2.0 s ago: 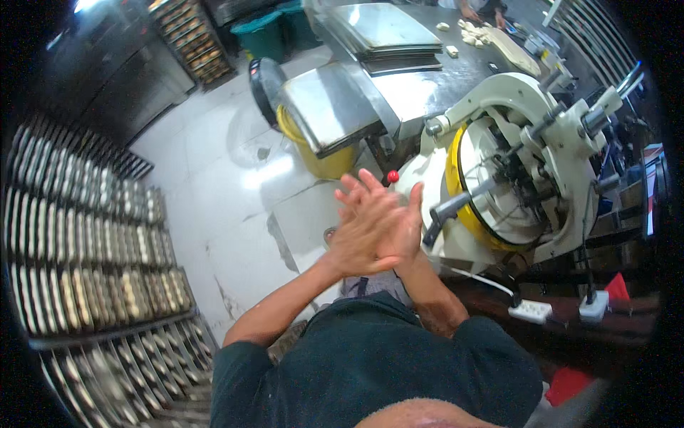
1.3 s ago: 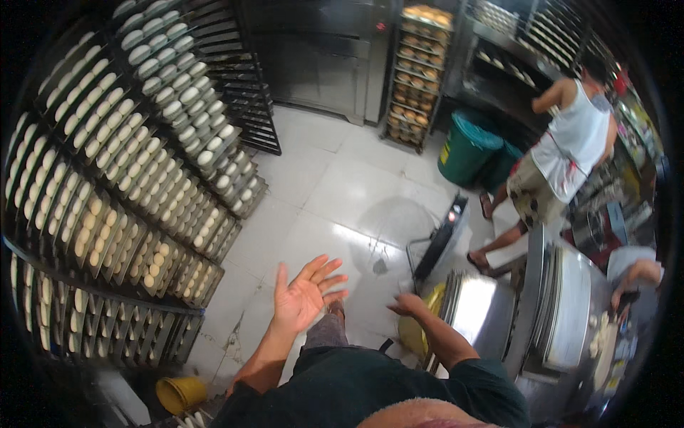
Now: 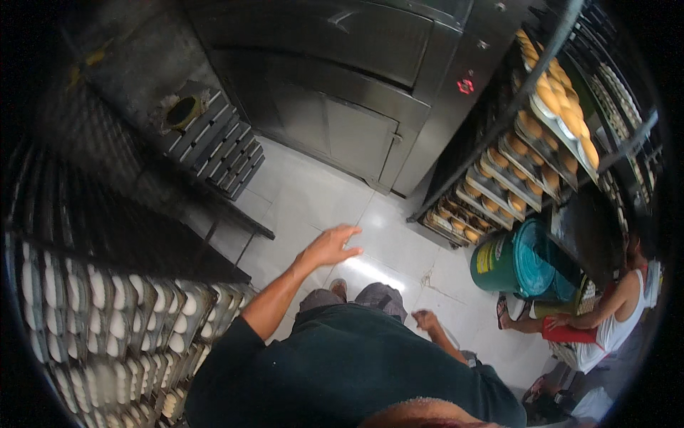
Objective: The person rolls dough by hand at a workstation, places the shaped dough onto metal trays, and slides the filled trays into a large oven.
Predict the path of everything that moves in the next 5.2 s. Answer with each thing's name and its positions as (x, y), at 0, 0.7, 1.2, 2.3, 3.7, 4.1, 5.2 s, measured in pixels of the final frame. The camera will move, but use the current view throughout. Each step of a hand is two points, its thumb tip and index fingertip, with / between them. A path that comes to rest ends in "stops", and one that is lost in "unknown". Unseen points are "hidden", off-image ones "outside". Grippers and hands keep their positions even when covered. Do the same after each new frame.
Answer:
steel oven door: (329, 39) (330, 26) (296, 33) (367, 41) hidden hidden hidden
left hand: (359, 251)/(359, 230) (296, 14)/(303, 15) (281, 59)/(283, 63) (296, 14)/(309, 15) (518, 312)/(518, 309) (532, 320)/(532, 316) outside
right hand: (410, 313)/(413, 317) (412, 192)/(414, 197) (371, 242)/(368, 252) (366, 260)/(369, 268) (468, 369)/(456, 375) (505, 407)/(494, 413) outside

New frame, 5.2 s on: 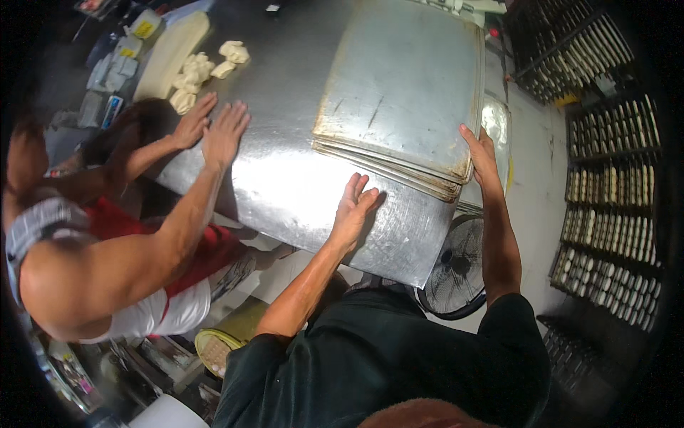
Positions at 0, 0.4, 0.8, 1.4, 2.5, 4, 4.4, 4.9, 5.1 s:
stack of metal baking trays: (404, 91) (393, 79) (352, 52) (348, 48) (375, 55) stops
small dough piece: hidden hidden hidden hidden (274, 104) hidden hidden (406, 215) (405, 204)
small dough piece: hidden hidden hidden hidden (297, 139) hidden hidden (286, 204) (300, 187)
left hand: (372, 189)/(357, 177) (355, 147)/(362, 147) (316, 100)/(328, 107) (316, 89)/(317, 91) (293, 149)/(293, 134) (332, 180)/(318, 151) (325, 186)/(311, 155) (320, 166)/(312, 149) (313, 187)/(304, 174)
right hand: (461, 126)/(463, 121) (449, 111)/(452, 110) (406, 64)/(410, 67) (393, 51)/(402, 54) (277, 115)/(266, 95) (376, 187)/(386, 160) (381, 192)/(386, 167) (383, 180)/(390, 161) (389, 195)/(403, 193)

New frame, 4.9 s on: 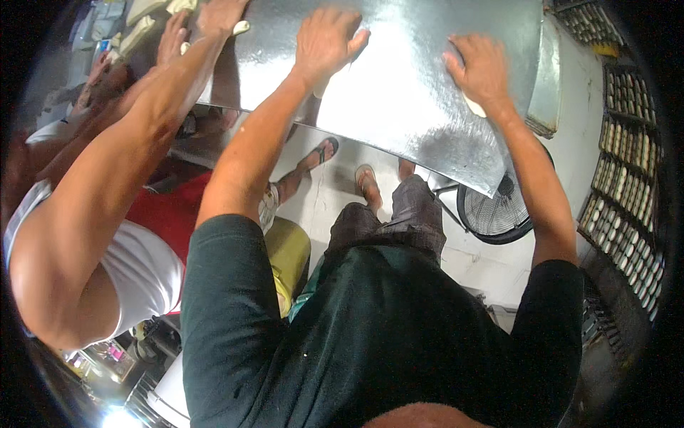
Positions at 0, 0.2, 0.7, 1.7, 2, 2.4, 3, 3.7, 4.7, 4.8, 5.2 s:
small dough piece: (474, 105) (472, 92) (471, 89) (468, 91) (465, 100) (461, 99) (459, 120) (498, 94) outside outside outside
small dough piece: (321, 88) (340, 64) (339, 59) (352, 61) (351, 71) (355, 71) hidden hidden (284, 5) outside outside
left hand: (365, 40)/(352, 22) (357, 64)/(345, 50) (358, 60)/(338, 50) (367, 66)/(345, 58) (366, 72)/(350, 61) (369, 82)/(351, 52) (367, 76)/(346, 43) (378, 64)/(349, 25) (296, 8)/(288, 2) outside outside
right hand: (447, 59)/(453, 40) (453, 78)/(469, 79) (452, 79)/(468, 81) (449, 80)/(466, 79) (447, 89)/(464, 83) (443, 102)/(460, 74) (444, 104)/(457, 71) (439, 108)/(451, 61) outside outside outside

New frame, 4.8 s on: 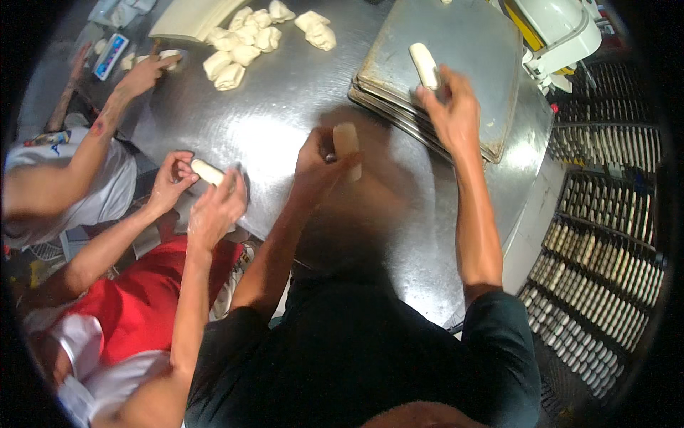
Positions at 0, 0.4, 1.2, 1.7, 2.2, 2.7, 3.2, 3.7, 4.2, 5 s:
small dough piece: (346, 148) (476, 92) stops
small dough piece: (321, 36) (322, 49) (325, 76) (403, 183) (443, 256) (454, 266) (450, 266) (447, 267) (443, 268) (445, 282)
small dough piece: (310, 21) (310, 21) hidden hidden (370, 208) (347, 219) (356, 219) (364, 218) (372, 217) (372, 207)
left hand: (361, 155)/(344, 133) (351, 56)/(353, 26) (329, 94)/(323, 77) (372, 228)/(360, 195) (378, 222)/(362, 183) (363, 218)/(354, 190) (392, 225)/(391, 189) (384, 232)/(376, 195) (383, 222)/(378, 200) (383, 211)/(373, 205)
right hand: (414, 99)/(429, 75) (472, 105)/(484, 92) (331, 96)/(326, 64) (434, 261)/(455, 239) (432, 262)/(452, 233) (449, 257)/(466, 239) (429, 245)/(444, 224) (435, 249)/(447, 233) (436, 249)/(449, 232) (435, 242)/(447, 239)

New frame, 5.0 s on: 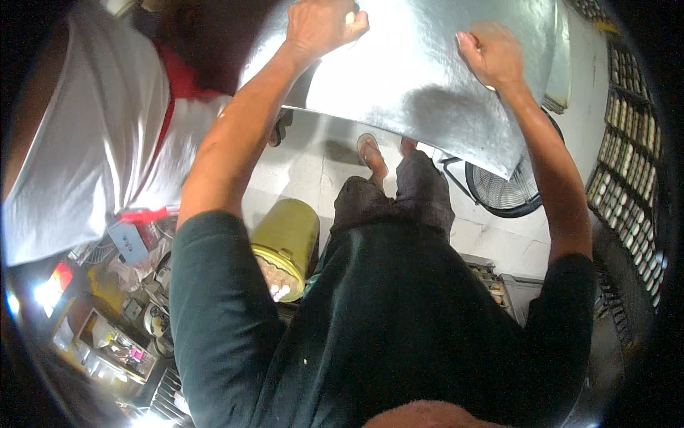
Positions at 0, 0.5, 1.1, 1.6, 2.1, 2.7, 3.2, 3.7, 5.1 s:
small dough piece: (489, 87) (480, 58) (475, 81) (467, 89) (469, 99) (479, 47) hidden hidden hidden
small dough piece: (349, 18) (357, 25) (357, 50) hidden hidden (355, 51) outside hidden hidden
left hand: (363, 17)/(349, 15) (365, 17)/(354, 12) (368, 46)/(353, 30) (373, 74)/(356, 40) (390, 75)/(353, 31) (354, 68)/(351, 35) (324, 3)/outside unknown
right hand: (457, 43)/(475, 43) (459, 53)/(477, 53) (458, 69)/(472, 55) (454, 102)/(470, 69) (451, 103)/(472, 58) (487, 57)/(478, 37) unknown

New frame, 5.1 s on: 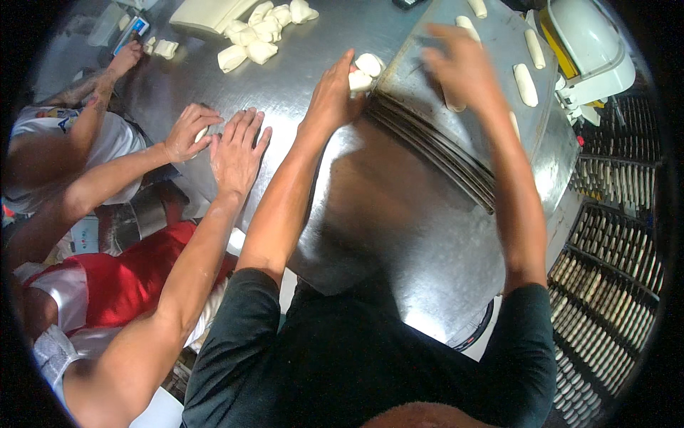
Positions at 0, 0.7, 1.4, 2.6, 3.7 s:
small dough piece: (359, 80) (355, 234) hidden hidden (345, 260)
small dough piece: (370, 64) (448, 249) hidden (443, 290) (443, 294)
left hand: (361, 93)/(356, 56) (346, 239)/(358, 219) (383, 254)/(369, 219) (397, 246)/(398, 208) (395, 235)/(388, 214)
right hand: (431, 52)/(439, 27) (447, 261)/(451, 242) (414, 296)/(444, 271) (422, 261)/(442, 237) (436, 264)/(449, 253)

